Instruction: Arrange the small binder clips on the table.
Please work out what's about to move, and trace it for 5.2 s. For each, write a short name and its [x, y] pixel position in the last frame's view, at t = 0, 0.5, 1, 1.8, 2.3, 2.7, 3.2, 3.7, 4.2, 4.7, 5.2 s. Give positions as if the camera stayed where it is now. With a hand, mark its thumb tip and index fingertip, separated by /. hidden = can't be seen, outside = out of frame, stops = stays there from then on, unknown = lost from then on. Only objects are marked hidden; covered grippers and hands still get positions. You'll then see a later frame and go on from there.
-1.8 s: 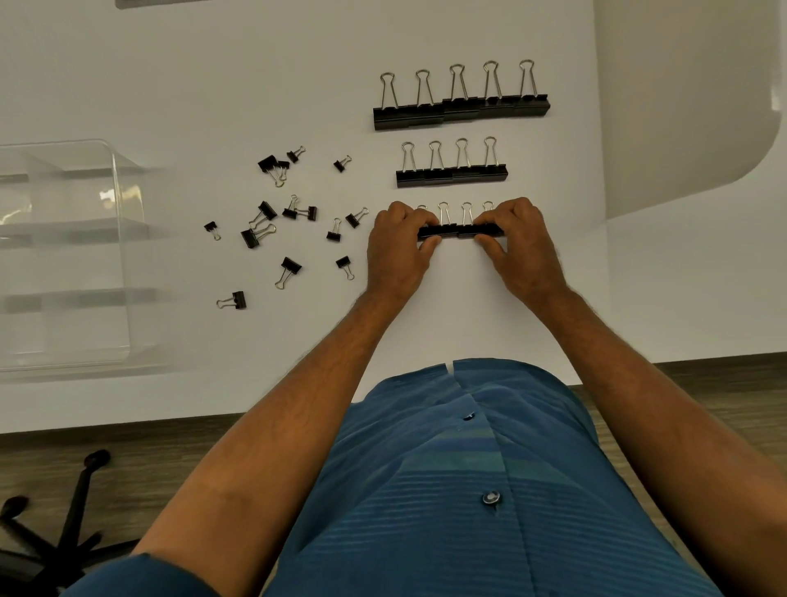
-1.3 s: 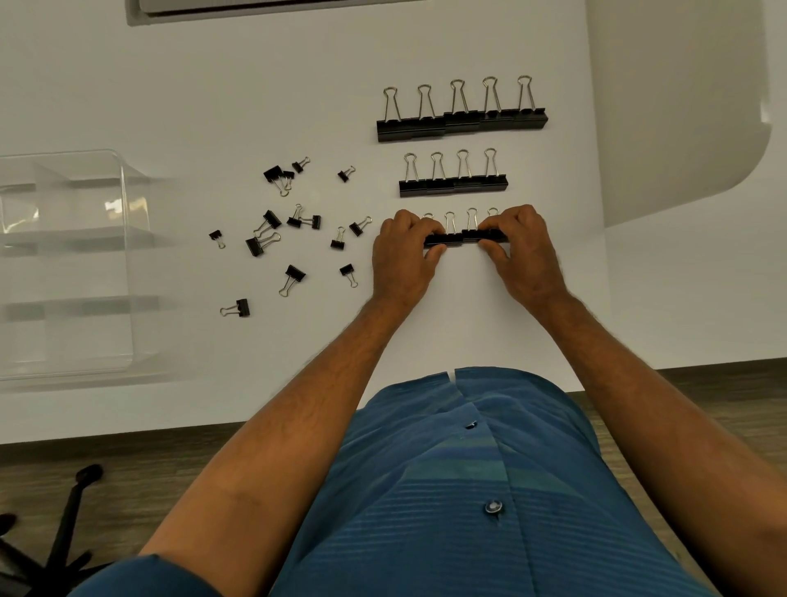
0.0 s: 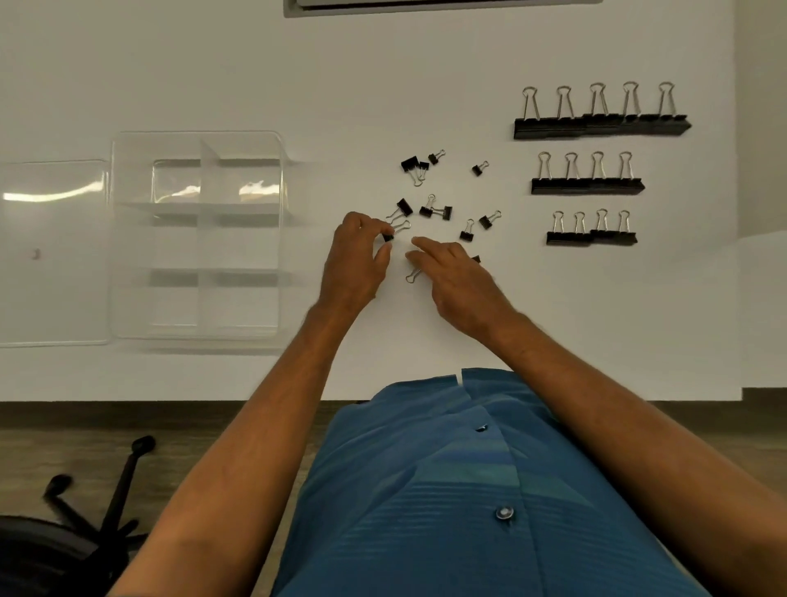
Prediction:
small black binder clip: [417, 271] [427, 276] [517, 277] [579, 283] [574, 283] stops
small black binder clip: [389, 234] [391, 237] [429, 262] [534, 284] [546, 282] [552, 281] stops
small black binder clip: [368, 291] [368, 291] [368, 291] [368, 291] [368, 291] [368, 291] [368, 291] [368, 291] [368, 291] [369, 281] [379, 259]
left hand: [386, 245]/[387, 232] [387, 246]/[390, 233] [433, 272]/[427, 250] [542, 291]/[531, 281] [548, 290]/[546, 277] [553, 289]/[550, 276] [557, 292]/[555, 273] [452, 281]/[454, 271] [376, 296]/[355, 276] [366, 282]/[367, 273] [372, 266]/[377, 251]
right hand: [444, 282]/[417, 251] [440, 282]/[424, 267] [514, 288]/[512, 269] [564, 299]/[582, 277] [576, 295]/[578, 278] [569, 292]/[573, 275] [570, 295]/[582, 267] [539, 281]/[535, 267] [415, 248]/[406, 216] [417, 220]/[398, 213] [420, 165]/[428, 157]

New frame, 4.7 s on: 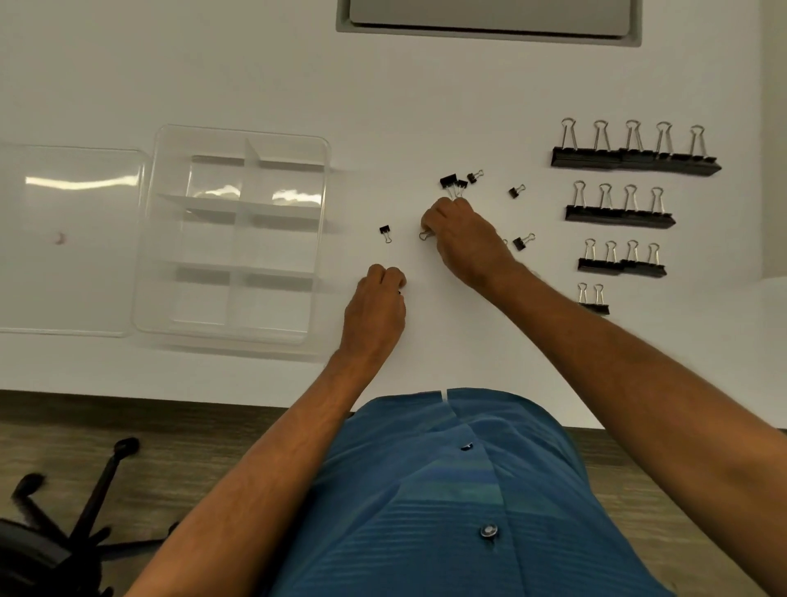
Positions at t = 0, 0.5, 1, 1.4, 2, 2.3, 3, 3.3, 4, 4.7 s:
small black binder clip: [400, 293] [411, 272] [415, 256] [465, 278] [559, 314] [563, 306] [561, 305] [562, 304] [564, 305] [577, 308]
small black binder clip: [428, 229] hidden hidden hidden hidden hidden [657, 315] [655, 314] [644, 313] [645, 315]
small black binder clip: [449, 182] [449, 182] [446, 180] [543, 257] [629, 318] stops
left hand: [397, 294]/[399, 285] [405, 278]/[411, 264] [409, 256]/[420, 245] [466, 284]/[482, 271] [555, 317]/[573, 294] [556, 311]/[578, 287] [560, 314]/[569, 295] [562, 311]/[570, 297] [570, 315]/[572, 298] [585, 317]/[584, 304]
right hand: [452, 236]/[434, 228] [462, 183]/[472, 175] [440, 186]/[455, 176] [548, 277]/[553, 257] [641, 331]/[630, 311] [642, 325]/[632, 301] [670, 331]/[670, 318] [657, 322]/[659, 309] [636, 323]/[641, 306] [635, 321]/[636, 308]

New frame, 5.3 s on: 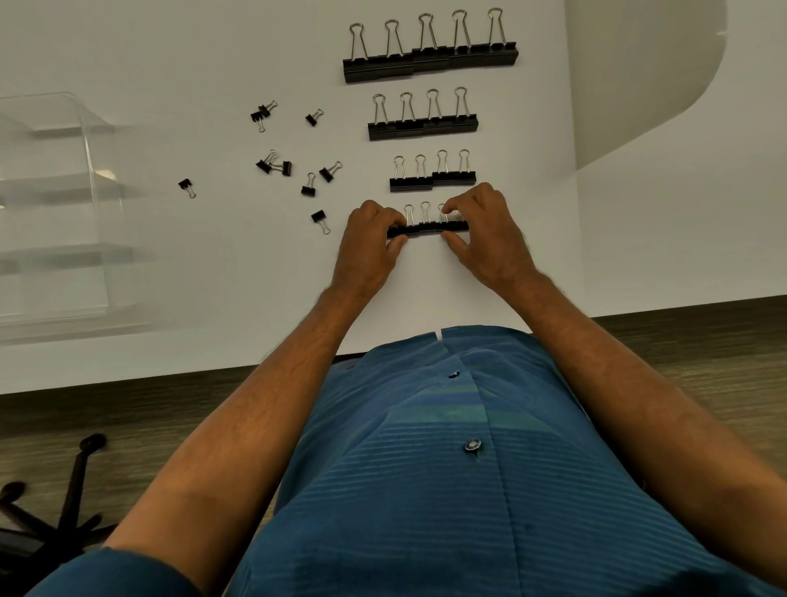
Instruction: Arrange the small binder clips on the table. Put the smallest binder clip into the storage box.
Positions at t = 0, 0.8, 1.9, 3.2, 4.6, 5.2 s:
little black binder clip: [328, 174] [328, 174] [320, 173] [306, 226] stops
left hand: [402, 238]/[399, 223] [403, 237]/[399, 223] [273, 190]/[263, 151] [193, 198]/[183, 167] [236, 152]/[252, 143] [225, 165]/[240, 154]
right hand: [446, 236]/[450, 211] [435, 239]/[435, 221] [309, 226]/[314, 158] [299, 159]/[301, 117] [277, 166]/[280, 160] [289, 177]/[291, 168]

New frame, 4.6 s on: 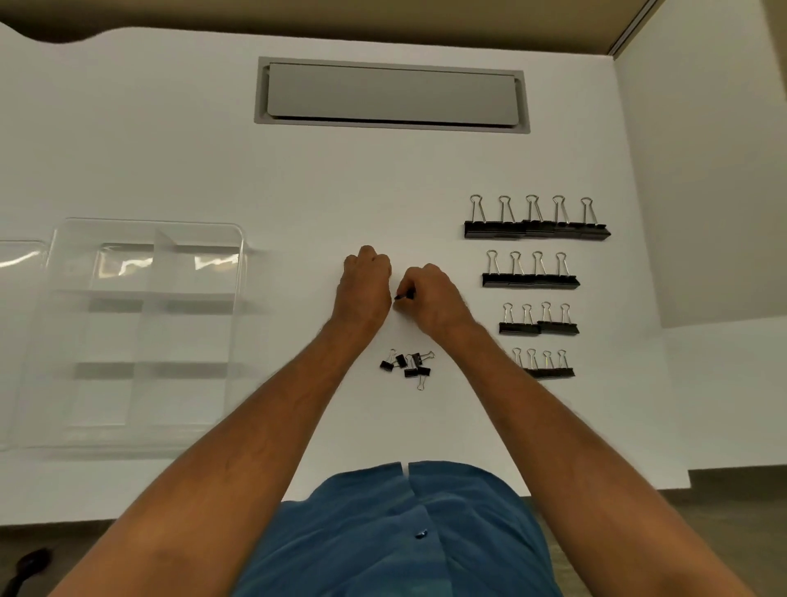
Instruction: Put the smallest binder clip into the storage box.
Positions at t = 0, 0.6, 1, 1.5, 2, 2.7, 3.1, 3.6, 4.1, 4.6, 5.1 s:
left hand: [366, 287]/[382, 281] [356, 298]/[368, 288] [349, 300]/[365, 283] [338, 318]/[338, 295] [262, 277]/[259, 273] [183, 272]/[188, 255] [195, 307]/[170, 277] [193, 311]/[171, 278] [291, 317]/[297, 302] [401, 377]/[408, 347] [394, 360]/[393, 355]
right hand: [399, 302]/[402, 297] [410, 314]/[412, 305] [415, 308]/[410, 307] [369, 286]/[373, 284] [357, 284]/[363, 273] [228, 261]/[217, 262] [200, 275]/[190, 266] [203, 259]/[194, 257] [391, 310]/[377, 305] [428, 381]/[429, 344] [416, 372]/[415, 357]

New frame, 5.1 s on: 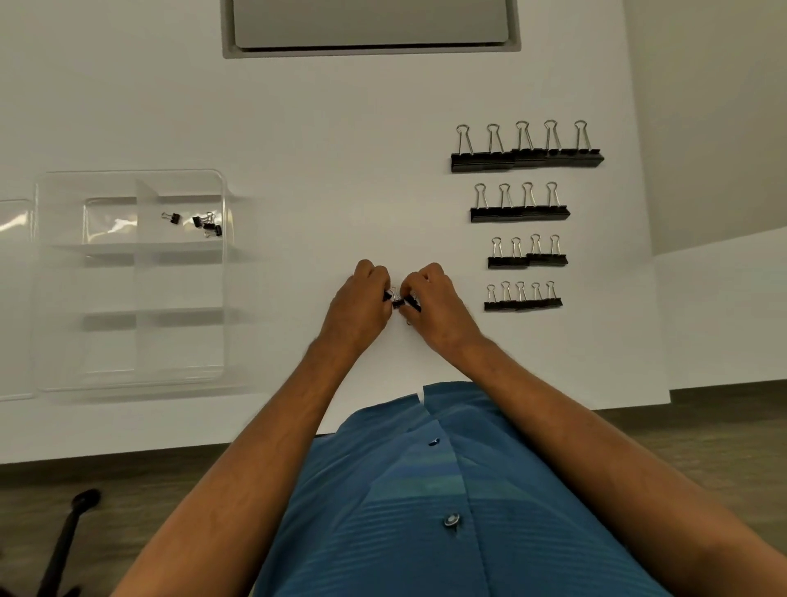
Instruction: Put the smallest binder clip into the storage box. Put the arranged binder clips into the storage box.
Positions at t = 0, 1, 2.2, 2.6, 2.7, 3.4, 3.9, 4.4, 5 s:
little black binder clip: [387, 297] [342, 295] [302, 303] [206, 269] [144, 254] hidden hidden hidden hidden
little black binder clip: [413, 303] [398, 299] [429, 336] [331, 292] [287, 271] [155, 207] [103, 213] hidden hidden
left hand: [384, 298]/[382, 293] [341, 304]/[351, 293] [299, 309]/[310, 300] [188, 273]/[192, 255] [132, 258]/[136, 241] [97, 220]/[105, 206] [124, 273]/[84, 247] [120, 274]/[80, 246] [276, 265]/[269, 234]
right hand: [406, 309]/[405, 294] [392, 308]/[395, 296] [418, 344]/[411, 333] [305, 302]/[300, 288] [265, 288]/[257, 273] [136, 219]/[119, 211] [93, 221]/[81, 212] [80, 219]/[68, 218] [340, 246]/[327, 244]

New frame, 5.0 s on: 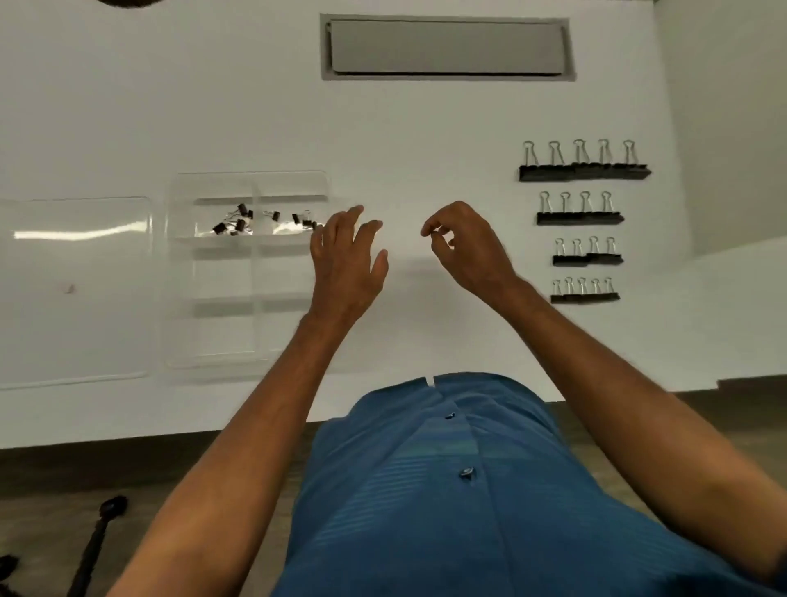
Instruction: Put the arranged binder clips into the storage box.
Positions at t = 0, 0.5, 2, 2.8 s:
left hand: [389, 255]/[383, 229] [566, 308]/[565, 285] [572, 304]/[577, 296] [569, 310]/[565, 295]
right hand: [448, 240]/[437, 238] [617, 300]/[608, 288] [600, 322]/[606, 308] [596, 300]/[599, 291]

